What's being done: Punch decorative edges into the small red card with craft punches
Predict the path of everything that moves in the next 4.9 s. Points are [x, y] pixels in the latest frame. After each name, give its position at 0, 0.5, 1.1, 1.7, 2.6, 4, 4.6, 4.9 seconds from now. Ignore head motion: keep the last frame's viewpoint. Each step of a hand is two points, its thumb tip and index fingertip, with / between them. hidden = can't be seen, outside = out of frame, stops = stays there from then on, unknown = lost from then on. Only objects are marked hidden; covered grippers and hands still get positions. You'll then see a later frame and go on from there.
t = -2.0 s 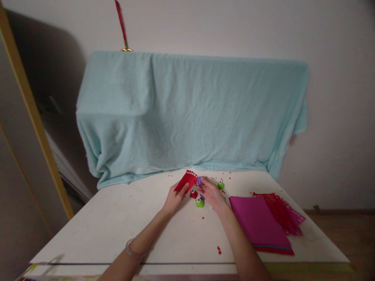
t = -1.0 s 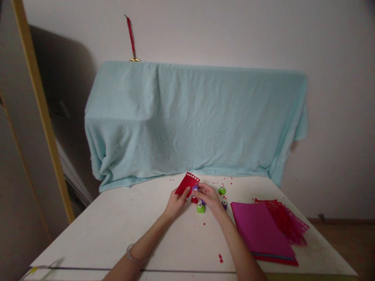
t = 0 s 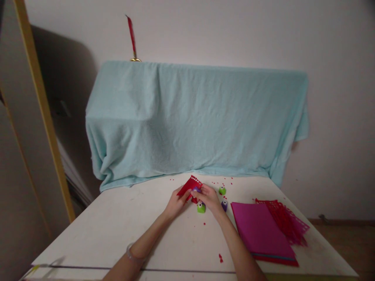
purple craft punch: [196, 190] [197, 190] [197, 191] [198, 190] [204, 186] stops
right hand: [193, 193]/[194, 188] [193, 192]/[193, 188] [194, 192]/[194, 188] [194, 191]/[195, 189] [207, 181]/[204, 188] [210, 179]/[205, 190] stops

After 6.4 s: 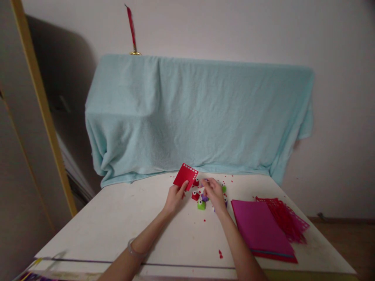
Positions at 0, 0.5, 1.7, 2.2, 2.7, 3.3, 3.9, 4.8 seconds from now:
small red card: [186, 176] [187, 175] [188, 181] [189, 181] stops
left hand: [187, 182]/[186, 195] [188, 183]/[187, 196] [189, 185]/[189, 194] [190, 186]/[190, 193] [192, 188]/[190, 196] stops
right hand: [203, 180]/[203, 182] [196, 187]/[197, 184] [195, 189]/[196, 183] [195, 188]/[196, 183] [196, 187]/[199, 189] [194, 190]/[196, 191] stops

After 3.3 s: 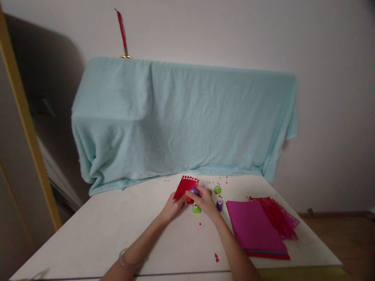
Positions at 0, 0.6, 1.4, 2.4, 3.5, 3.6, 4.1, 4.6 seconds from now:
purple craft punch: [195, 191] [196, 191] [194, 191] [194, 192] [195, 191] [196, 191] [202, 187] [208, 183]

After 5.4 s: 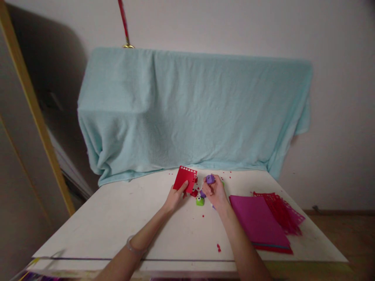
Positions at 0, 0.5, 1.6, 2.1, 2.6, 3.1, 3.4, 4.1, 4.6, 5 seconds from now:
small red card: [185, 178] [185, 178] [184, 178] [184, 178] [184, 178] [184, 178] [184, 177] [187, 175] [182, 169] [181, 170]
purple craft punch: [210, 180] [209, 178] [204, 174] [205, 176] [205, 178] [204, 177] [203, 176] [205, 176] [202, 179] [202, 177]
right hand: [212, 174]/[206, 181] [213, 174]/[205, 178] [205, 177]/[204, 172] [209, 177]/[208, 172] [209, 178]/[205, 171] [208, 178]/[204, 172] [208, 176]/[206, 170] [204, 177]/[205, 173] [204, 177]/[204, 172] [199, 180]/[200, 176]

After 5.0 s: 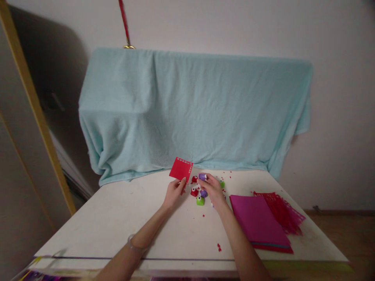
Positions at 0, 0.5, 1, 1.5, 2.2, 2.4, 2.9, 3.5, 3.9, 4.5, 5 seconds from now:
small red card: [181, 169] [184, 171] [186, 173] [185, 173] [187, 172] [188, 173] [188, 173] [190, 176] [191, 176] [192, 176] [194, 178]
purple craft punch: [203, 177] [198, 179] [197, 180] [197, 179] [195, 181] [195, 181] [193, 180] [195, 182] [196, 183] stops
left hand: [186, 179]/[187, 187] [189, 182]/[190, 188] [190, 184]/[190, 188] [190, 184]/[190, 189] [188, 182]/[189, 195] [189, 182]/[189, 195] [188, 182]/[187, 197] [189, 182]/[189, 198] [190, 183]/[189, 199] [191, 184]/[190, 198] [193, 185]/[191, 198]
right hand: [199, 180]/[200, 176] [196, 184]/[199, 176] [196, 184]/[198, 178] [196, 184]/[199, 177] [196, 186]/[196, 179] [195, 185]/[197, 179] [195, 183]/[199, 177] [192, 187]/[195, 180] [193, 187]/[195, 183] stops

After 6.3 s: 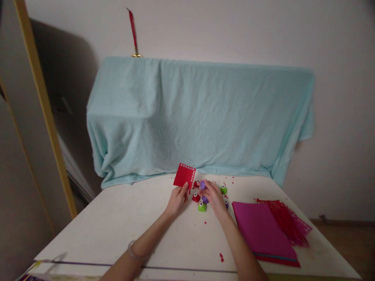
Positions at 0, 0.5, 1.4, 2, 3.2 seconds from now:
purple craft punch: [203, 185] [216, 180] [208, 189] [206, 192] hidden
green craft punch: hidden [213, 198] [212, 198] [212, 198] [197, 185]
right hand: [206, 181]/[202, 182] [213, 181]/[216, 177] [206, 189]/[204, 189] [215, 201]/[215, 198] [197, 189]/[199, 185]

